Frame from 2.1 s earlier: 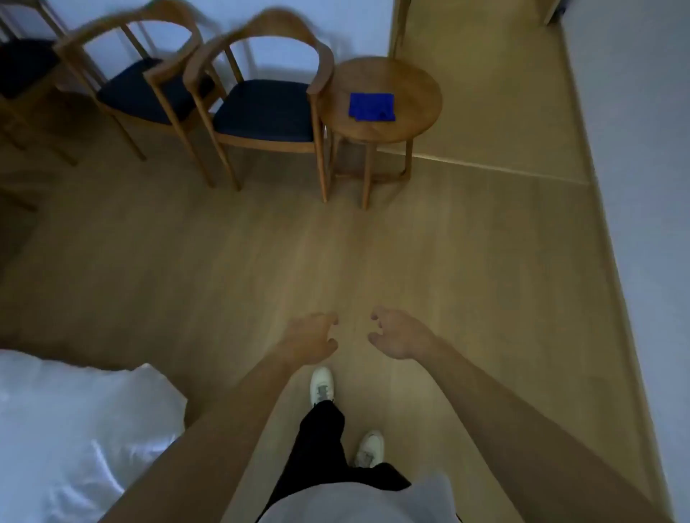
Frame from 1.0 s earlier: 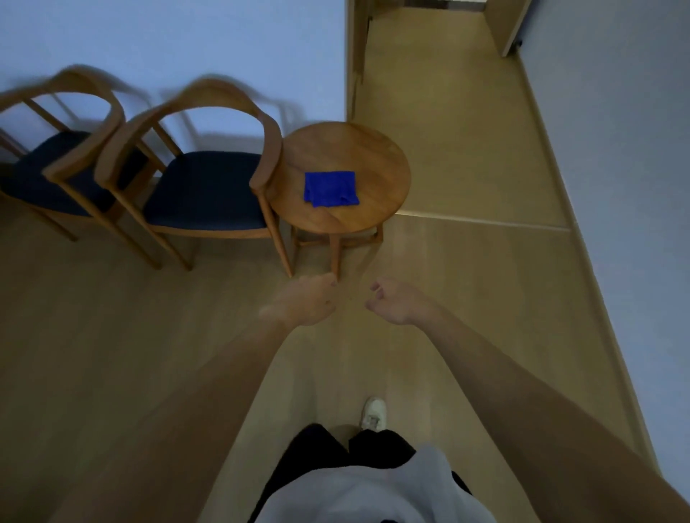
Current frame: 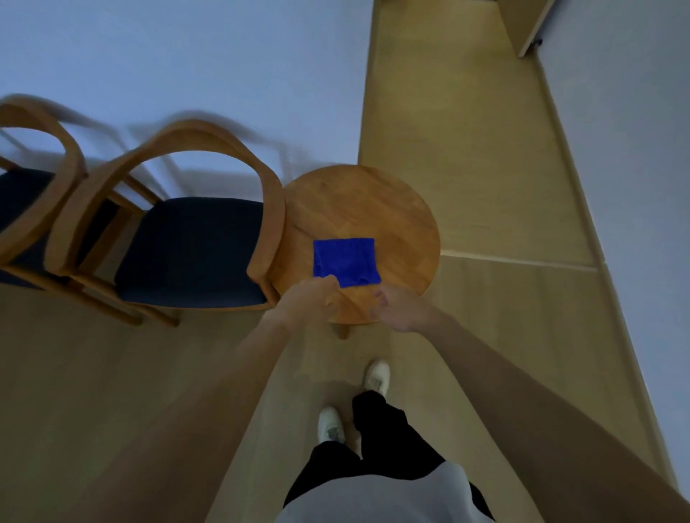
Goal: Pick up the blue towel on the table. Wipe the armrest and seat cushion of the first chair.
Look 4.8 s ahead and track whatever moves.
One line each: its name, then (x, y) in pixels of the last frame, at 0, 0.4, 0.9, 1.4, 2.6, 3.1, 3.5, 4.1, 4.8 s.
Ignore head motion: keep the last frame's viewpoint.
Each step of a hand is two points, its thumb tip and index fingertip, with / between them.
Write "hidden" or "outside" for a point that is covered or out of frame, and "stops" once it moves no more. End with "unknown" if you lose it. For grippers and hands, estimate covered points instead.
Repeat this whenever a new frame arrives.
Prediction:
blue towel: (346, 261) (346, 261) (347, 262) (351, 261) (70, 177) (24, 250) (15, 231) (50, 240) (69, 249)
left hand: (333, 302)/(333, 295) (338, 263)/(338, 250) (333, 247)/(330, 227) (336, 244)/(334, 235) (35, 163)/(24, 150) outside outside (7, 232)/(11, 227) (25, 245)/(14, 236)
right hand: (364, 308)/(372, 295) (367, 258)/(371, 252) (359, 251)/(357, 232) (365, 247)/(363, 238) (48, 140)/(63, 149) outside/(3, 227) outside (41, 215)/(4, 216) (81, 235)/(74, 234)

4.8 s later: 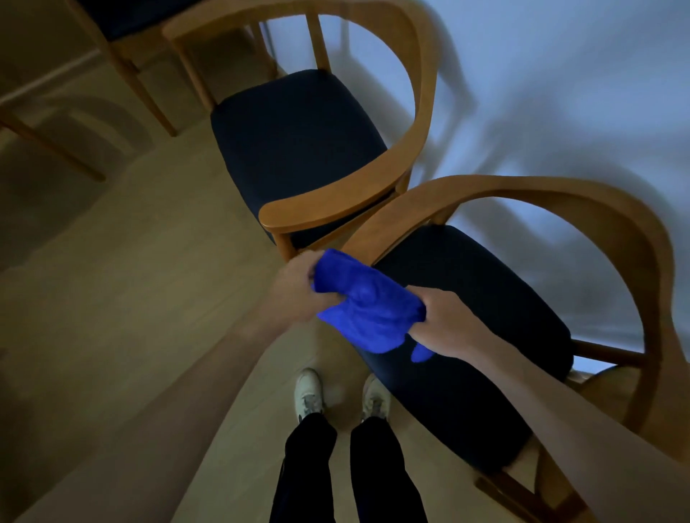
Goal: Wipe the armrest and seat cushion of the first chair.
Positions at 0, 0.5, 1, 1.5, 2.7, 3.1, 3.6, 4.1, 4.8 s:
blue towel: (369, 304) (359, 289) (377, 268) (369, 268) (346, 250) (297, 314) (312, 291) (320, 280) (348, 254)
left hand: (346, 296)/(341, 271) (349, 293)/(347, 275) (333, 250)/(327, 244) (363, 295)/(332, 265) (346, 283)/(311, 253) (309, 355)/(273, 338) (325, 324)/(287, 299) (327, 320)/(299, 285) (348, 284)/(327, 245)
right hand: (413, 325)/(407, 320) (368, 297)/(367, 288) (395, 210)/(392, 201) (368, 272)/(332, 238) (348, 274)/(321, 237) (324, 340)/(272, 313) (318, 307)/(284, 278) (318, 312)/(299, 270) (346, 278)/(332, 234)

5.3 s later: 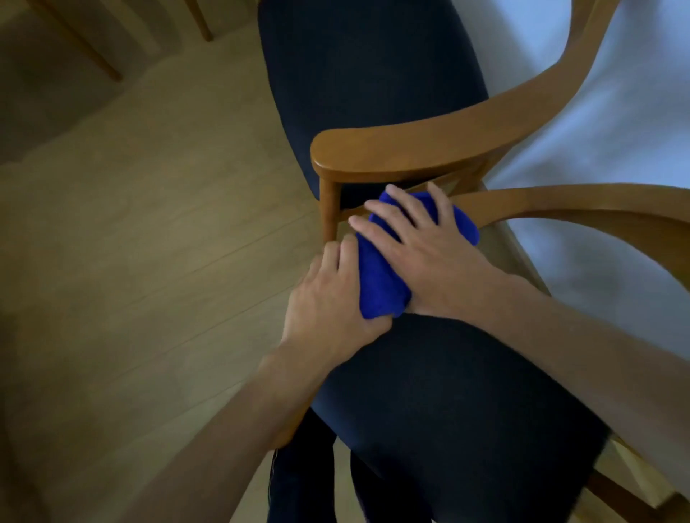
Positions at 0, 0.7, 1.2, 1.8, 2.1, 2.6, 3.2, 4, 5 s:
blue towel: (399, 250) (584, 205) (586, 203) (579, 205) (672, 226) outside outside outside outside
left hand: (398, 311)/(361, 243) (467, 251)/(461, 177) (475, 237)/(471, 195) (478, 238)/(473, 194) (474, 243)/(470, 193) (482, 242)/(477, 192) (625, 256)/(667, 182) (623, 257)/(659, 183) (628, 258)/(661, 193)
right hand: (393, 306)/(361, 216) (552, 226)/(601, 178) (516, 220)/(532, 191) (522, 209)/(532, 181) (589, 207)/(610, 169) (647, 236)/outside outside (682, 223)/outside outside

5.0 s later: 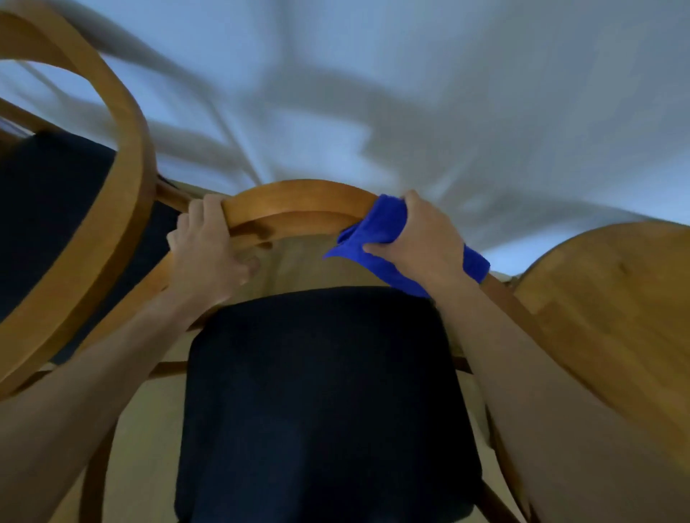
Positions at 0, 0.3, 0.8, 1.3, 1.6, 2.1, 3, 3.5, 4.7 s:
blue towel: (401, 245) (434, 281) (482, 299) (464, 296) (499, 331) (507, 331) (542, 390) (546, 421) (549, 454)
left hand: (259, 260)/(227, 208) (314, 248)/(320, 177) (386, 238)/(400, 210) (384, 242)/(398, 212) (381, 244)/(396, 210) (394, 251)/(398, 213) (475, 369)/(550, 304) (471, 357)/(545, 307) (482, 367)/(542, 312)
right hand: (365, 242)/(396, 214) (406, 247)/(423, 226) (428, 263)/(449, 239) (421, 259)/(437, 240) (462, 299)/(502, 280) (461, 309)/(509, 284) (484, 373)/(568, 340) (494, 405)/(585, 379) (503, 443)/(606, 434)

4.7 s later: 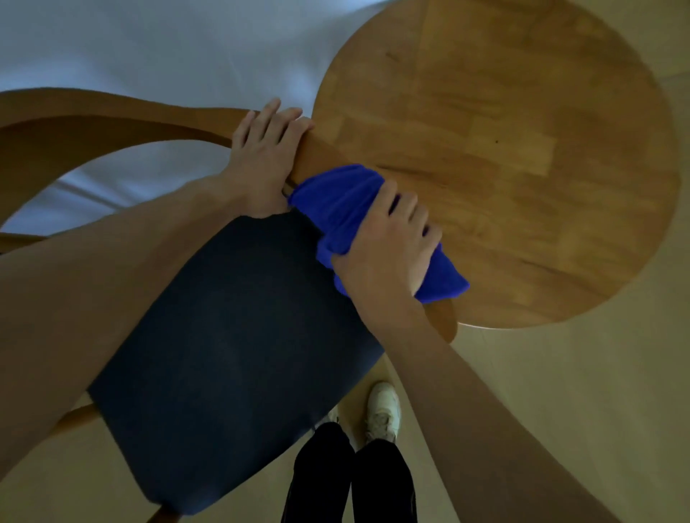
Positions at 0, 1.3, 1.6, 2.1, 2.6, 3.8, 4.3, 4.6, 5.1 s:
blue towel: (369, 234) (299, 360) (156, 306) (195, 337) (48, 249) (206, 311) (197, 297) (197, 298) (152, 295)
left hand: (298, 203)/(308, 120) (279, 359)/(273, 337) (108, 348)/(105, 317) (192, 385)/(193, 363) (25, 248)/(9, 232) (224, 375)/(196, 319) (176, 314)/(172, 309) (183, 320)/(164, 285) (149, 320)/(127, 294)
right hand: (335, 250)/(396, 185) (318, 348)/(285, 295) (212, 275)/(188, 259) (243, 330)/(224, 309) (79, 218)/(22, 199) (254, 351)/(232, 310) (221, 287)/(216, 274) (227, 309)/(198, 262) (178, 294)/(149, 277)

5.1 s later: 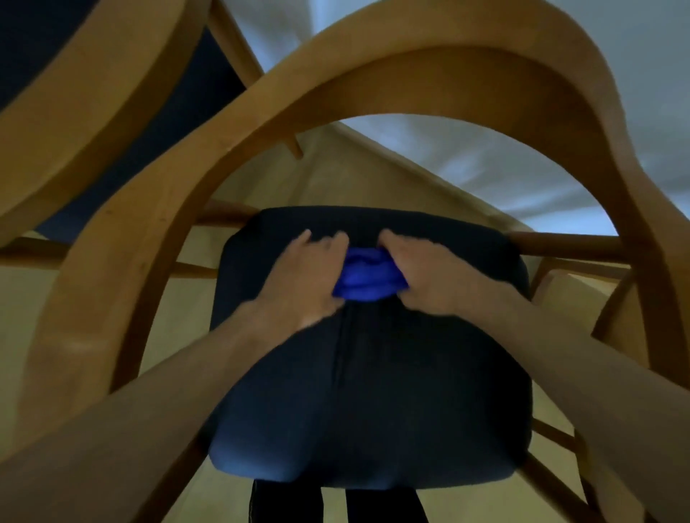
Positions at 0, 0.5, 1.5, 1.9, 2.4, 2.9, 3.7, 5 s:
blue towel: (369, 274) (347, 274) (361, 352) (384, 215) (395, 320) (426, 169) (451, 184) (533, 244)
left hand: (348, 294)/(349, 253) (305, 307)/(311, 269) (336, 402)/(345, 339) (351, 237)/(353, 192) (357, 349)/(386, 302) (394, 177)/(412, 148) (417, 194)/(440, 159) (509, 237)/(521, 215)
right hand: (394, 295)/(375, 250) (366, 306)/(344, 257) (390, 371)/(359, 327) (408, 225)/(389, 184) (417, 346)/(404, 297) (446, 185)/(437, 156) (476, 193)/(461, 163) (554, 259)/(547, 252)

